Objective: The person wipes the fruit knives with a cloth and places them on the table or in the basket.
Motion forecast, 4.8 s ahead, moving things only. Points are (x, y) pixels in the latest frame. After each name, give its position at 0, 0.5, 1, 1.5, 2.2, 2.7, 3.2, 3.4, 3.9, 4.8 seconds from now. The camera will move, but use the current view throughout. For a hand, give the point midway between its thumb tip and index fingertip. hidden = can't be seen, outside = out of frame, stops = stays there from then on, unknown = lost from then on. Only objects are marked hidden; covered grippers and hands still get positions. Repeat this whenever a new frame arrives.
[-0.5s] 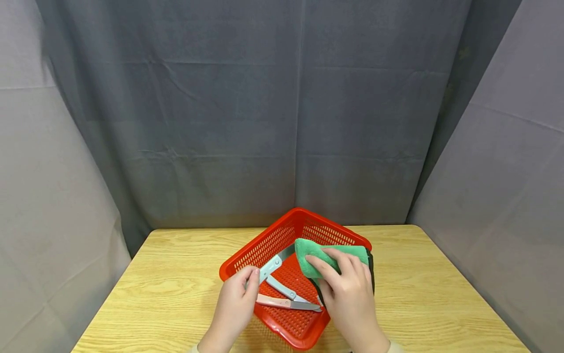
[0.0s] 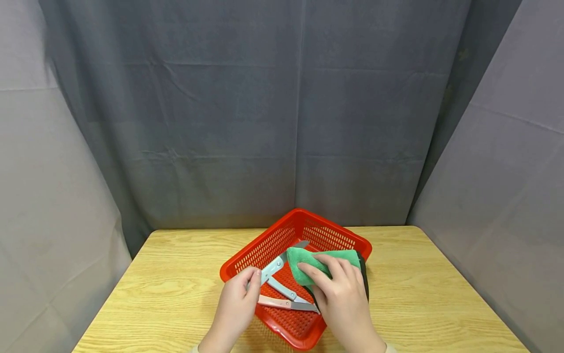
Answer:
green cloth with black edge: (325, 269) (326, 269) (333, 266) (335, 263) (320, 271) (324, 269) (331, 267) (332, 266) stops
right hand: (313, 271) (312, 271) (319, 265) (322, 262) (306, 276) (311, 273) (317, 267) (319, 265) (323, 262) (323, 263)

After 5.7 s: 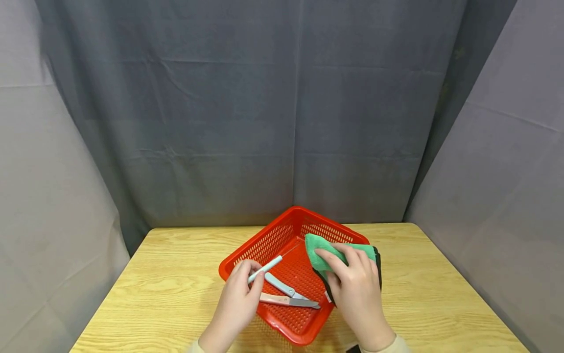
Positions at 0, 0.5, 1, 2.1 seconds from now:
light blue fruit knife: (277, 260) (277, 262) (283, 268) (287, 283)
green cloth with black edge: (342, 261) (351, 262) (361, 264) (365, 265)
left hand: (272, 269) (275, 265) (283, 269) (288, 279)
right hand: (329, 257) (338, 257) (348, 260) (351, 261)

